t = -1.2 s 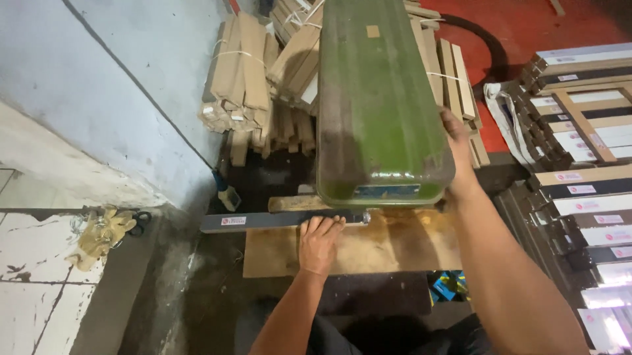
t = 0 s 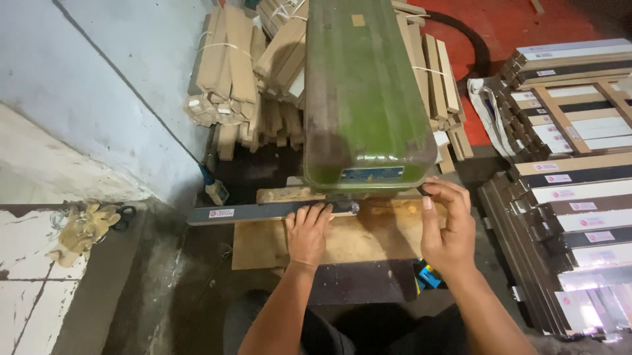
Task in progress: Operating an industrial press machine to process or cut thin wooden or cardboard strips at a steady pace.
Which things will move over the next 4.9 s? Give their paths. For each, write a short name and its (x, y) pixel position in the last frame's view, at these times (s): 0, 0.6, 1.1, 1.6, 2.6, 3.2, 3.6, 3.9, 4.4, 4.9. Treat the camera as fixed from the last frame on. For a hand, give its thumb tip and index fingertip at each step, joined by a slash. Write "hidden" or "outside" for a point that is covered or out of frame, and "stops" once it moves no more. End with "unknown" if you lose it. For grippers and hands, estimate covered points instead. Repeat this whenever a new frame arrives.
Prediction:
bunch of dark-faced wooden strips: (273, 211) (273, 212) (274, 210) (280, 210) (397, 209) (400, 210) (399, 210) (398, 211) (396, 208) (395, 204)
press lever with black knob: (424, 190) (402, 203) (409, 204) (414, 205) (414, 205) (414, 205) (417, 202) (426, 198) (415, 205) (415, 205)
left hand: (329, 218)/(329, 209) (326, 219)/(330, 210) (328, 219)/(331, 209) (209, 210)/(187, 216) (330, 221)/(322, 207) (328, 218)/(320, 204) (327, 220)/(320, 206) (325, 220)/(320, 205) (326, 220)/(319, 204) (318, 214)/(314, 206)
right hand: (429, 200)/(426, 192) (435, 125)/(435, 119) (407, 159)/(403, 156) (359, 212)/(360, 212) (474, 203)/(485, 206) (440, 203)/(443, 200) (403, 209)/(406, 209) (399, 194)/(401, 198) (405, 228)/(400, 217) (393, 224)/(392, 201)

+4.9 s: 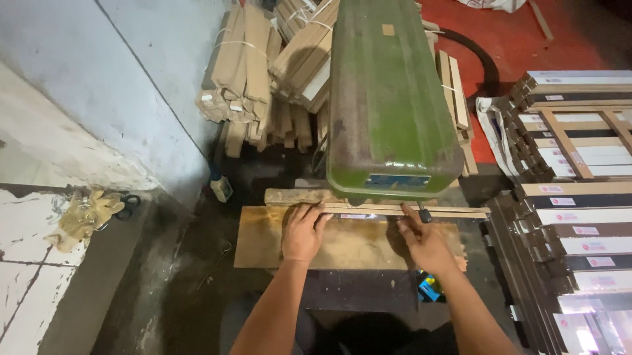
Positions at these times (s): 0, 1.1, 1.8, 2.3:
bunch of dark-faced wooden strips: (405, 211) (406, 212) (372, 219) (303, 217)
left hand: (327, 215)/(323, 207) (328, 215)/(325, 205) (300, 221)/(290, 211) (243, 225)/(229, 201)
right hand: (403, 231)/(402, 208) (424, 220)/(414, 221) (450, 235)/(444, 220) (368, 225)/(371, 210)

